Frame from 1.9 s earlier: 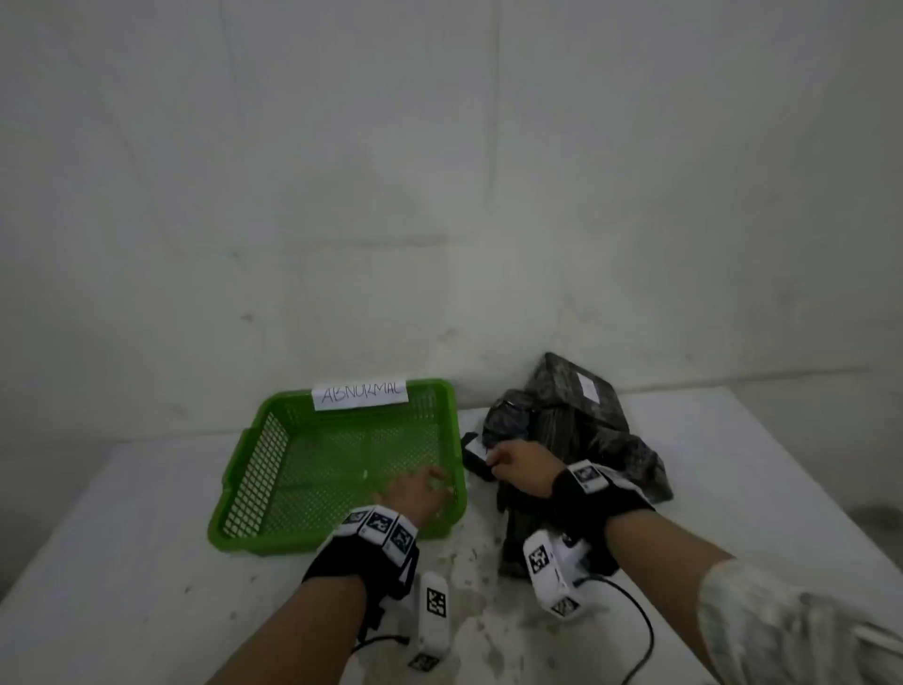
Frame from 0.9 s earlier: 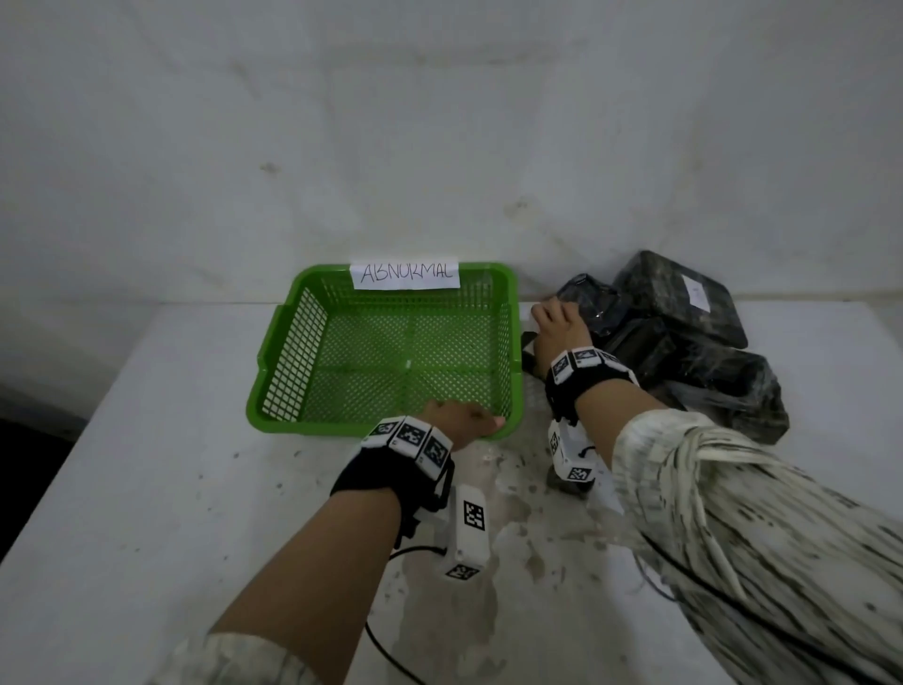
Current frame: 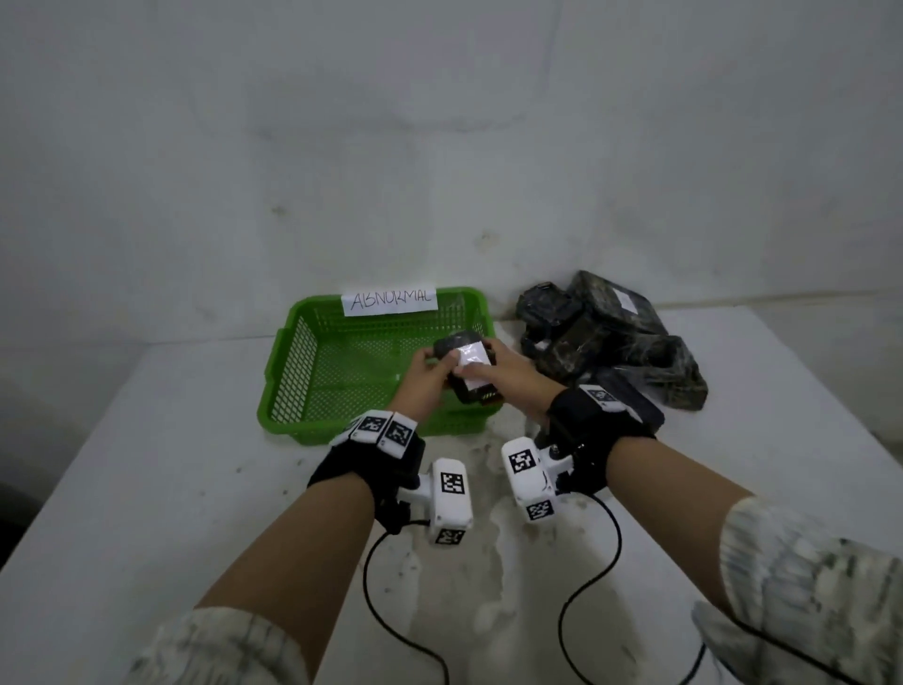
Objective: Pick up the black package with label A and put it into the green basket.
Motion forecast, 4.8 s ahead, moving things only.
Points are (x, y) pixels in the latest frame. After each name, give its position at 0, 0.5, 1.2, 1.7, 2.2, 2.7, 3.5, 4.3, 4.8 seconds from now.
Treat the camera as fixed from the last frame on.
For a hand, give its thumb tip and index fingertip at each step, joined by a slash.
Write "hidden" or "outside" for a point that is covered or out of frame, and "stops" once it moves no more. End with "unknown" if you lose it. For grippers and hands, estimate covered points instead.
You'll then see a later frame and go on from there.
small black package labeled A: (467, 366) (463, 388) (471, 390) (470, 401) (473, 422) (474, 403) (480, 414) (473, 401) (481, 416)
left hand: (457, 352)/(447, 354) (455, 359)/(451, 361) (469, 396)/(461, 366) (449, 392)/(448, 378) (470, 398)/(478, 360) (468, 389)/(458, 364) (465, 402)/(470, 387) (467, 399)/(442, 375) (457, 398)/(472, 402)
right hand: (452, 366)/(462, 346) (464, 366)/(463, 366) (470, 410)/(474, 373) (488, 383)/(469, 375) (470, 397)/(463, 392) (474, 409)/(467, 384) (479, 398)/(491, 388) (474, 415)/(486, 367) (477, 401)/(480, 384)

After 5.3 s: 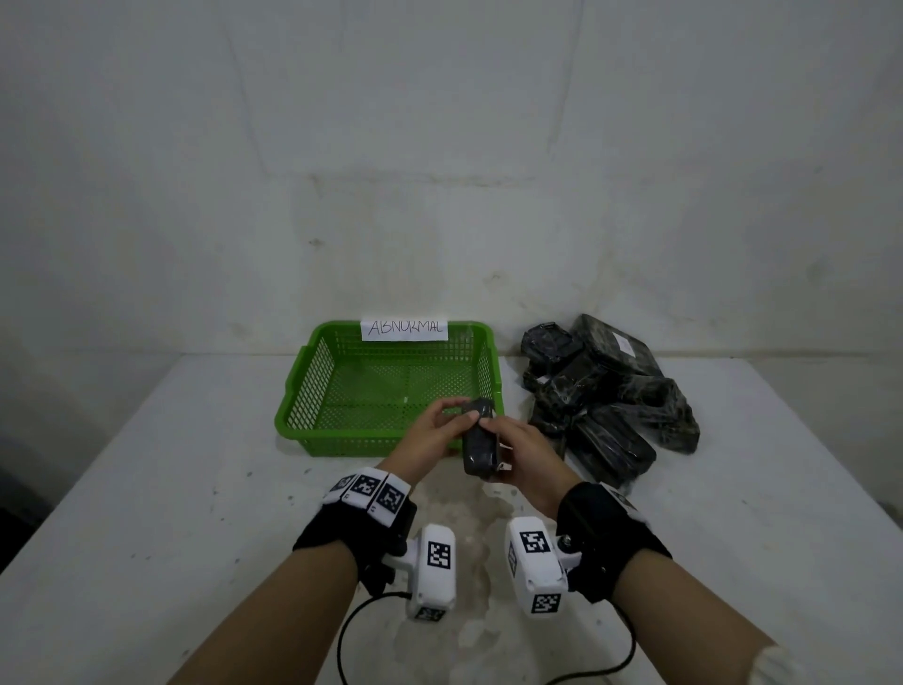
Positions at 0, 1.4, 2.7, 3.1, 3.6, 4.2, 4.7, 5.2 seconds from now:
small black package labeled A: (480, 436) (488, 433) (467, 426) (475, 423) (438, 392) (383, 352) (357, 360) (355, 362)
left hand: (475, 415)/(473, 403) (463, 410)/(465, 419) (453, 403)/(466, 403) (473, 413)/(470, 393) (421, 397)/(410, 384) (320, 342)/(306, 332) (314, 356)/(306, 348) (344, 354)/(322, 335)
right hand: (481, 420)/(471, 425) (492, 419)/(508, 426) (475, 423)/(472, 411) (485, 433)/(477, 405) (472, 386)/(469, 382) (393, 354)/(400, 362) (363, 362)/(370, 370) (395, 343)/(401, 350)

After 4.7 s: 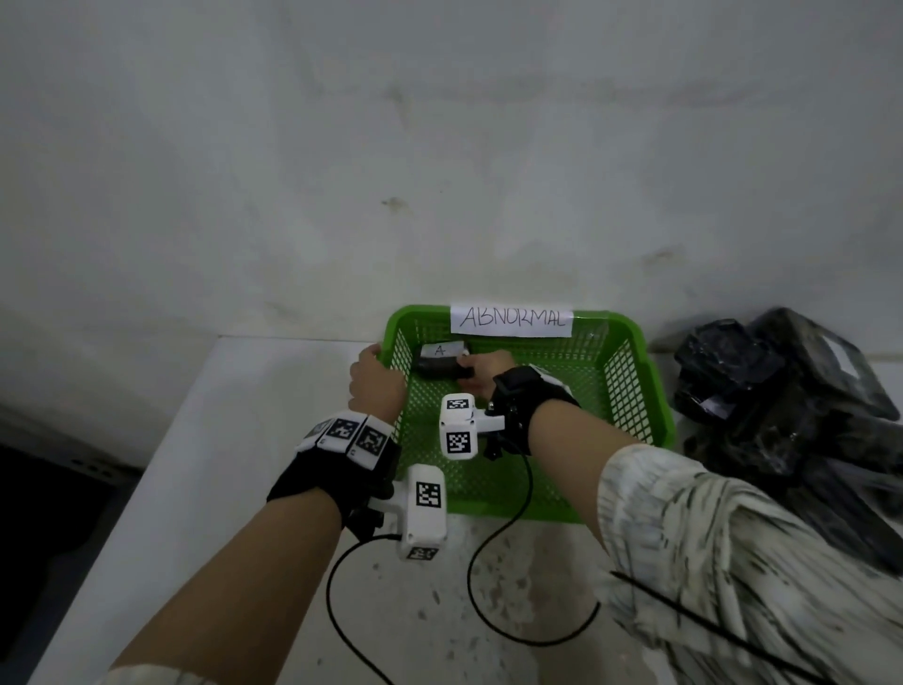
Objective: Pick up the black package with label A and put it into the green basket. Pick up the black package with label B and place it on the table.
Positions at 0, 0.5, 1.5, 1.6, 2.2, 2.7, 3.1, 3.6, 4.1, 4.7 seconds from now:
black package labeled B: (727, 360) (727, 360) (726, 352) (720, 352) (760, 342) (699, 438) (682, 455) (684, 464) (698, 491) (681, 501)
left hand: (392, 365)/(377, 348) (439, 377)/(403, 341) (681, 434)/(652, 384) (667, 440)/(652, 383) (717, 395)/(670, 362) (687, 430)/(641, 393) (671, 445)/(627, 409) (677, 489)/(634, 422) (688, 498)/(649, 429) (681, 482)/(663, 439)
right hand: (453, 367)/(459, 372) (504, 352)/(507, 354) (713, 390)/(737, 320) (708, 389)/(728, 320) (798, 320)/(777, 350) (778, 381)/(691, 422) (727, 421)/(692, 431) (692, 504)/(685, 454) (726, 467)/(689, 465) (705, 475)/(687, 465)

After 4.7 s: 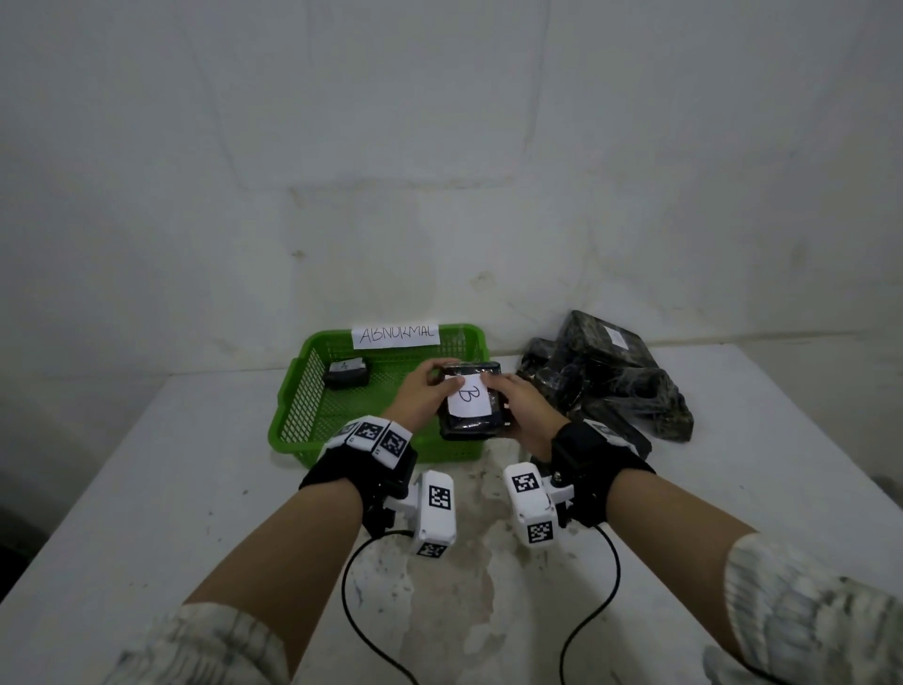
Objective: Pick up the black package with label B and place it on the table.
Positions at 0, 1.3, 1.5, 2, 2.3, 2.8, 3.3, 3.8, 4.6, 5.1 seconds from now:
left hand: (462, 383)/(458, 366) (457, 383)/(444, 368) (441, 379)/(440, 373) (456, 375)/(454, 366) (467, 389)/(443, 357) (457, 392)/(438, 355) (457, 390)/(443, 366) (454, 375)/(441, 376) (449, 383)/(455, 377) (464, 394)/(453, 360)
right hand: (477, 379)/(476, 382) (469, 376)/(477, 380) (486, 367)/(467, 372) (476, 371)/(486, 366) (470, 375)/(476, 381) (462, 402)/(468, 380) (469, 416)/(478, 370) (465, 386)/(473, 377) (465, 382)/(468, 377) (462, 393)/(468, 357)

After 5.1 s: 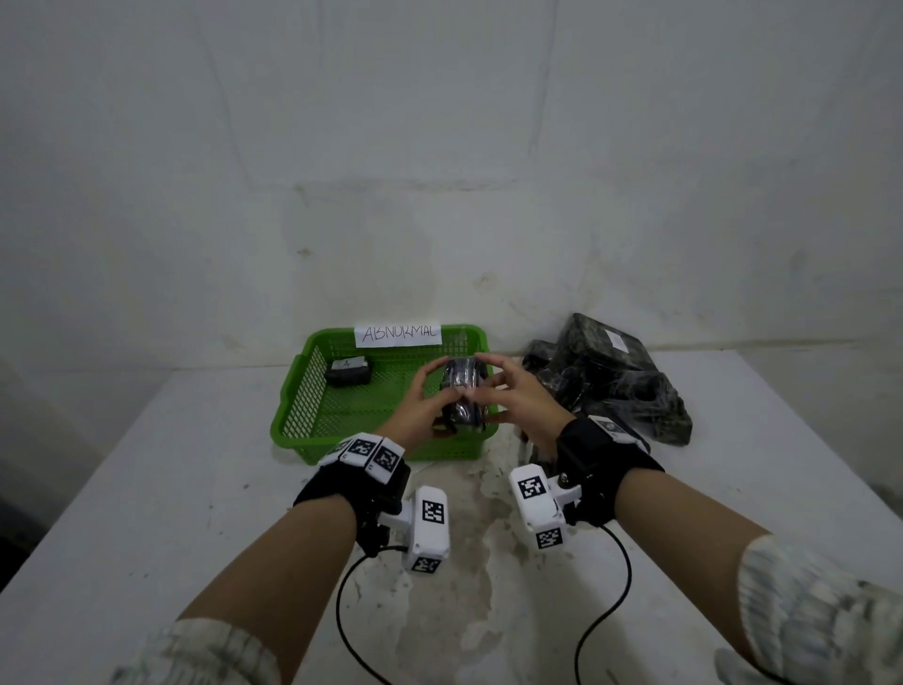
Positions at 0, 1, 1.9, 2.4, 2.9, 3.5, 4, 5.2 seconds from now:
black package labeled B: (464, 393) (469, 392) (475, 410) (460, 397) (459, 388) (463, 400) (453, 403) (465, 405)
left hand: (467, 392)/(456, 359) (442, 391)/(442, 373) (475, 384)/(468, 370) (454, 372)/(459, 372) (454, 385)/(446, 360) (451, 384)/(436, 376) (436, 388)/(442, 376) (469, 386)/(459, 370)
right hand: (464, 392)/(471, 357) (497, 380)/(489, 364) (473, 380)/(483, 384) (458, 398)/(465, 368) (464, 404)/(466, 366) (462, 392)/(480, 353) (463, 378)/(452, 376) (459, 422)/(470, 371)

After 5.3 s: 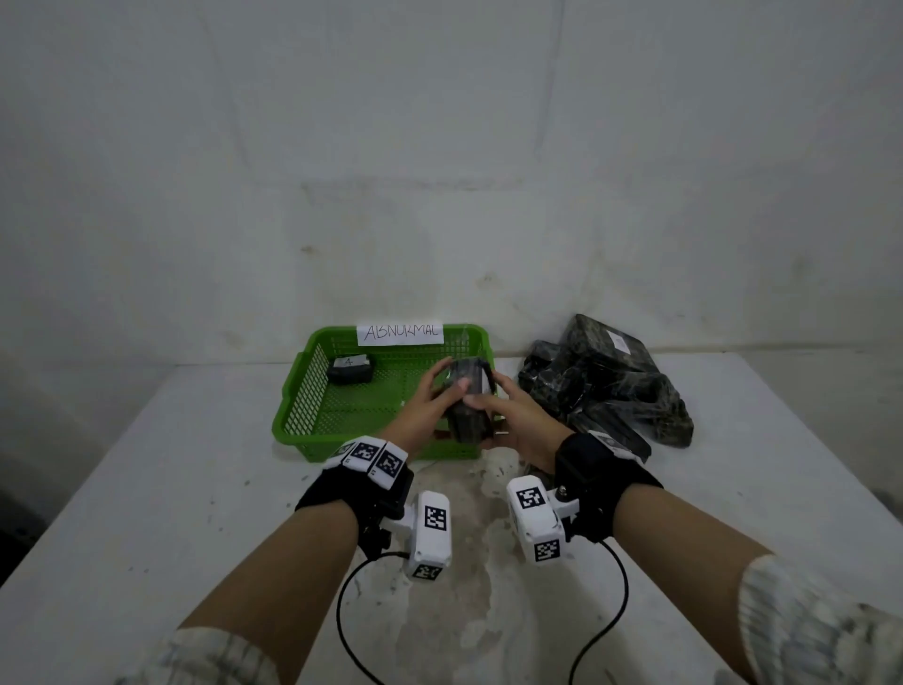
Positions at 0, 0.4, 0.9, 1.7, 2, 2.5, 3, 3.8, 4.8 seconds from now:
black package labeled B: (470, 400) (475, 403) (471, 399) (465, 392) (454, 402) (459, 402) (477, 403) (462, 402) (364, 486)
left hand: (465, 380)/(456, 358) (474, 388)/(472, 366) (466, 384)/(469, 368) (462, 391)/(449, 353) (465, 399)/(449, 375) (432, 371)/(468, 398) (463, 375)/(464, 393) (449, 380)/(441, 385) (359, 456)/(359, 460)
right hand: (463, 398)/(475, 370) (496, 364)/(466, 403) (462, 393)/(463, 399) (470, 383)/(469, 391) (480, 373)/(465, 402) (461, 397)/(460, 356) (473, 388)/(463, 381) (464, 447)/(475, 347) (383, 473)/(384, 482)

